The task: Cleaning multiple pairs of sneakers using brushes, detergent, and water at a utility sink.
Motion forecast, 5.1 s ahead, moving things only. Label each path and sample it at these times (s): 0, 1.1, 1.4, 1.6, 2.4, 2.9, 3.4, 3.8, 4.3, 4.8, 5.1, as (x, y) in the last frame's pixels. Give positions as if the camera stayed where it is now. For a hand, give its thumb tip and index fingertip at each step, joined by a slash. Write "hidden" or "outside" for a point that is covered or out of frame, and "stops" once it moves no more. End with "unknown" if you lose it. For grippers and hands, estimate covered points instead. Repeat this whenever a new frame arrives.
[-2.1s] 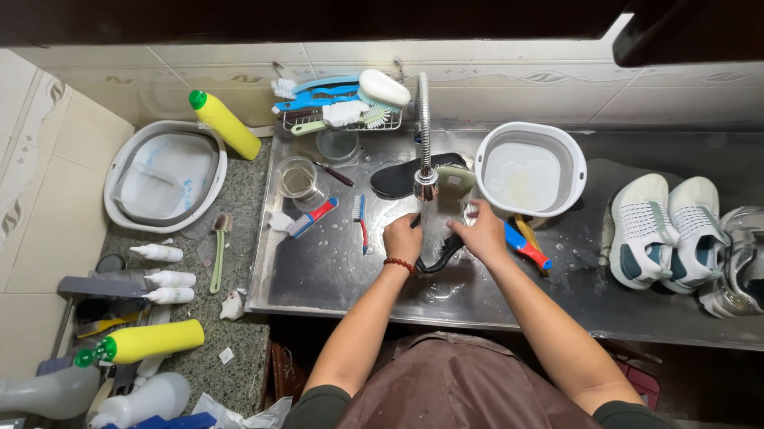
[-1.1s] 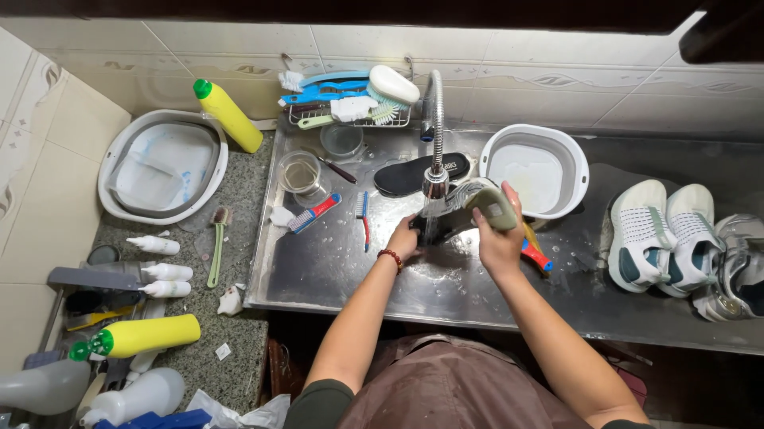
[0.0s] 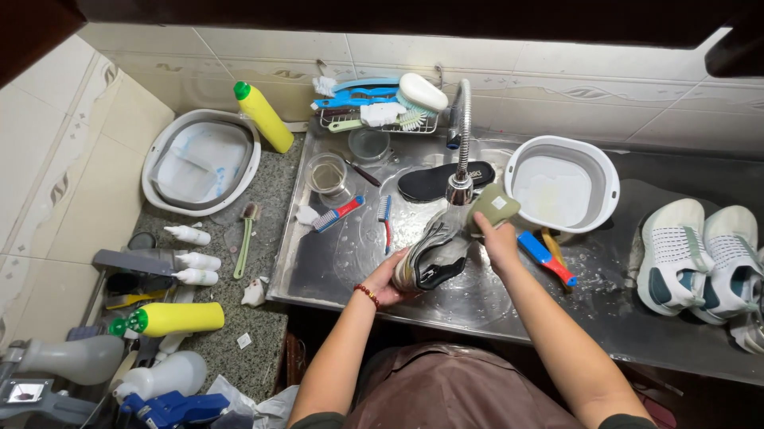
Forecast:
gray sneaker with black and yellow sole: (434, 250) (443, 240) (450, 231) (462, 240) (413, 258) (466, 256) (478, 262) (411, 266) (416, 282) stops
white scrub brush with mint bristles: (421, 94) (421, 94) (421, 94) (421, 94) (421, 94) (435, 105) (497, 213) (452, 231) (450, 232) (446, 235) (438, 226)
left hand: (405, 248)/(421, 255) (434, 273)/(439, 262) (464, 270)/(445, 256) (433, 232)/(436, 233) (395, 243)/(375, 226) (430, 229)/(425, 214) (439, 220)/(429, 217) (376, 245)/(370, 243) (408, 279)/(389, 256) (415, 283)/(396, 260) (411, 285)/(391, 261)
right hand: (481, 213)/(481, 209) (498, 196)/(477, 199) (467, 241)/(461, 245) (490, 241)/(471, 241) (441, 135)/(447, 113) (456, 117)/(457, 102) (501, 230)/(497, 204) (457, 226)/(448, 216) (459, 211)/(442, 217) (453, 210)/(439, 210) (449, 203)/(438, 198)

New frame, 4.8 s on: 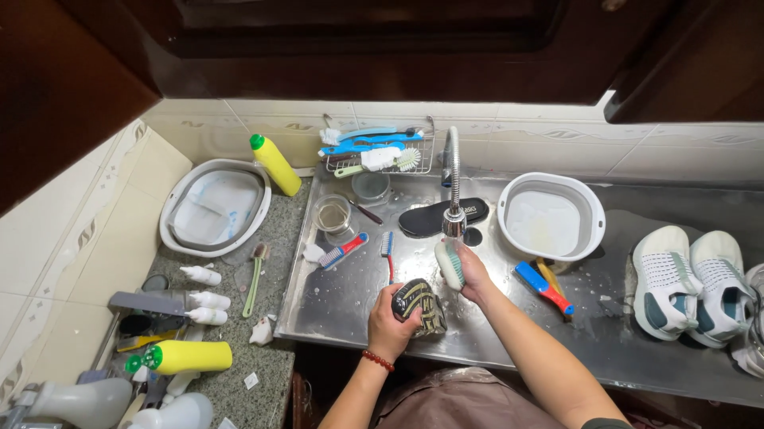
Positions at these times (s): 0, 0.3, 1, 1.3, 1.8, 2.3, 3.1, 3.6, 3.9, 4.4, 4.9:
gray sneaker with black and yellow sole: (419, 306) (415, 308) (401, 301) (399, 295) (406, 303) (408, 300) (392, 290) (392, 287) (399, 292) (406, 302) (414, 306)
white scrub brush with mint bristles: (449, 265) (441, 255) (440, 275) (448, 280) stops
yellow detergent bottle with open green cap: (187, 356) (187, 356) (187, 356) (187, 356) (187, 356) (187, 356) (184, 345) (235, 323) (313, 312) (456, 293) (522, 285)
left hand: (419, 310)/(401, 287) (415, 311)/(396, 288) (394, 305)/(378, 282) (388, 300)/(373, 280) (405, 310)/(382, 291) (421, 307)/(390, 285) (200, 331)/(183, 339) (249, 313)/(229, 309) (332, 308)/(328, 295) (412, 310)/(386, 265) (364, 296)/(351, 299)
right hand: (455, 241)/(442, 241) (450, 234)/(440, 230) (444, 258)/(440, 254) (443, 259)/(440, 255) (465, 193)/(464, 168) (437, 319)/(436, 257) (388, 313)/(410, 259) (364, 303)/(372, 247) (370, 301)/(377, 257) (448, 323)/(450, 298) (532, 294)/(523, 278)

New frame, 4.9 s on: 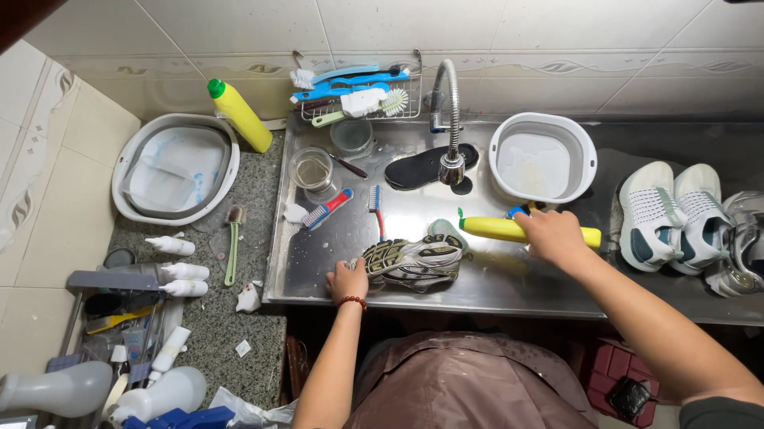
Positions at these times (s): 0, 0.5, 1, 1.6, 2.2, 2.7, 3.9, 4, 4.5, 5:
gray sneaker with black and yellow sole: (412, 262) (423, 273) (387, 273) (381, 262) (402, 261) (395, 272) (379, 259) (377, 260) (388, 258) (424, 240)
white scrub brush with mint bristles: (445, 231) (445, 231) (445, 231) (445, 231) (445, 231) (445, 231) (445, 231) (440, 230) (462, 230) (453, 235)
yellow detergent bottle with open green cap: (525, 231) (509, 219) (511, 220) (535, 229) (656, 155) (641, 153) stops
left hand: (360, 257)/(346, 261) (383, 276)/(373, 276) (348, 270)/(335, 264) (344, 254)/(324, 244) (359, 249)/(346, 243) (347, 254)/(336, 251) (344, 257)/(335, 242) (333, 251)/(327, 245) (336, 242)/(349, 235) (389, 220)/(402, 217)
right hand: (535, 239)/(525, 223) (517, 220)/(505, 214) (522, 224)/(511, 217) (531, 247)/(528, 220) (632, 157)/(658, 150) (586, 202)/(614, 189) (424, 255)/(416, 248) (435, 240)/(431, 229) (460, 244)/(471, 228) (438, 269)/(472, 216)

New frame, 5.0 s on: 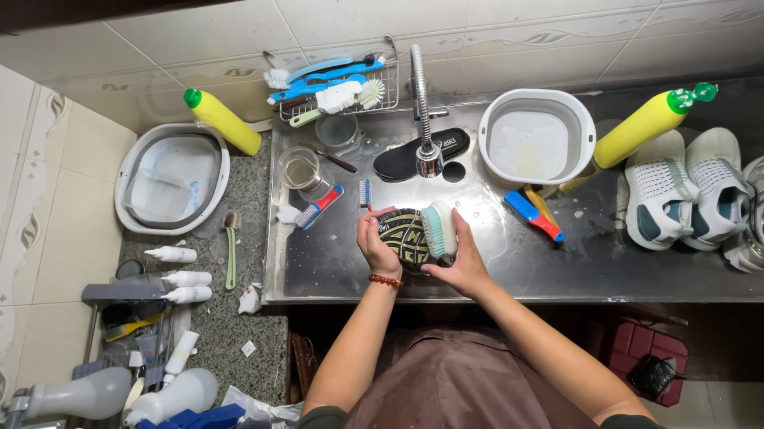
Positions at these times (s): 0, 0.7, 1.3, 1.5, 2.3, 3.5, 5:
white scrub brush with mint bristles: (438, 230) (425, 227) (424, 236) (403, 226) (427, 244) (444, 233) (444, 231)
left hand: (372, 220)/(385, 216) (370, 216)/(389, 210) (367, 220)/(385, 211) (376, 220)/(390, 211) (375, 220)/(392, 212) (389, 232)/(411, 224) (389, 228)/(407, 222)
right hand: (425, 266)/(455, 209) (416, 243)/(424, 207) (418, 247)/(426, 217) (392, 243)/(402, 210) (419, 254)/(430, 227) (432, 240)/(436, 215) (436, 235)/(442, 212)

